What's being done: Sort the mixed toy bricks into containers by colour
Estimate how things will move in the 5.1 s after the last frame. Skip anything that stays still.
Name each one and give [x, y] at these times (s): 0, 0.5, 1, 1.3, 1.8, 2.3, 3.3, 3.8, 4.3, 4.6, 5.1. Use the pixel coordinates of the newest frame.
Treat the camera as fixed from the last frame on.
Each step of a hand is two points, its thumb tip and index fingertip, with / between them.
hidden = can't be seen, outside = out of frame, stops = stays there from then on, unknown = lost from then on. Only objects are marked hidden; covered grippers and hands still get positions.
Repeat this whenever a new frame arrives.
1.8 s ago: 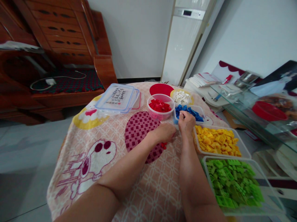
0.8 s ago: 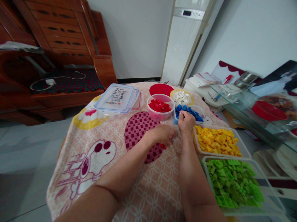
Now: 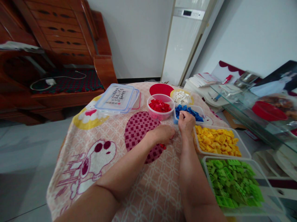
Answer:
small red toy brick: hidden hidden [172, 130] [172, 114] [166, 109] hidden hidden hidden hidden hidden hidden
small red toy brick: hidden hidden hidden hidden hidden hidden [170, 132] [170, 113] [167, 107] hidden hidden
left hand: [166, 142]/[171, 141] [166, 140]/[171, 141] [168, 130]/[172, 133] [168, 117]/[173, 117] [163, 111]/[167, 110] [167, 122]/[169, 124] [167, 131]/[170, 136] [169, 117]/[171, 118] [164, 112]/[169, 107] [165, 113]/[168, 112] [158, 129]/[161, 130]

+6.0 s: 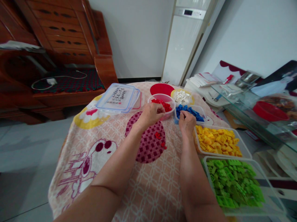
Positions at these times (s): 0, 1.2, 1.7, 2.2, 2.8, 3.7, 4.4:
small bunch of red toy bricks: [164, 145] [164, 145] [164, 145] [164, 145] [165, 138] [165, 135] [165, 135]
left hand: [162, 115]/[164, 115] [118, 193]/[118, 218] unknown
right hand: [182, 113]/[179, 112] [174, 111]/[170, 113] [146, 135]/[143, 136] [159, 125]/[159, 130] [159, 129]/[161, 136] [180, 111]/[176, 112] [184, 117]/[181, 114]

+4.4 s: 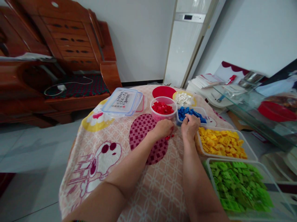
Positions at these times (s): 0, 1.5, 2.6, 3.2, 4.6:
small red toy brick: hidden [175, 132] [163, 109] hidden hidden
left hand: [170, 128]/[171, 130] [172, 134]/[175, 135] [162, 111]/[163, 108] [162, 126]/[165, 129] [164, 112]/[167, 110]

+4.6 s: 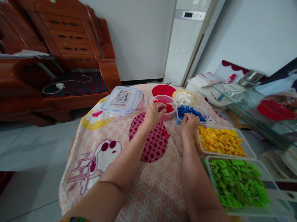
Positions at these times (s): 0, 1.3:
left hand: [164, 111]/[167, 109] [160, 127]/[163, 130]

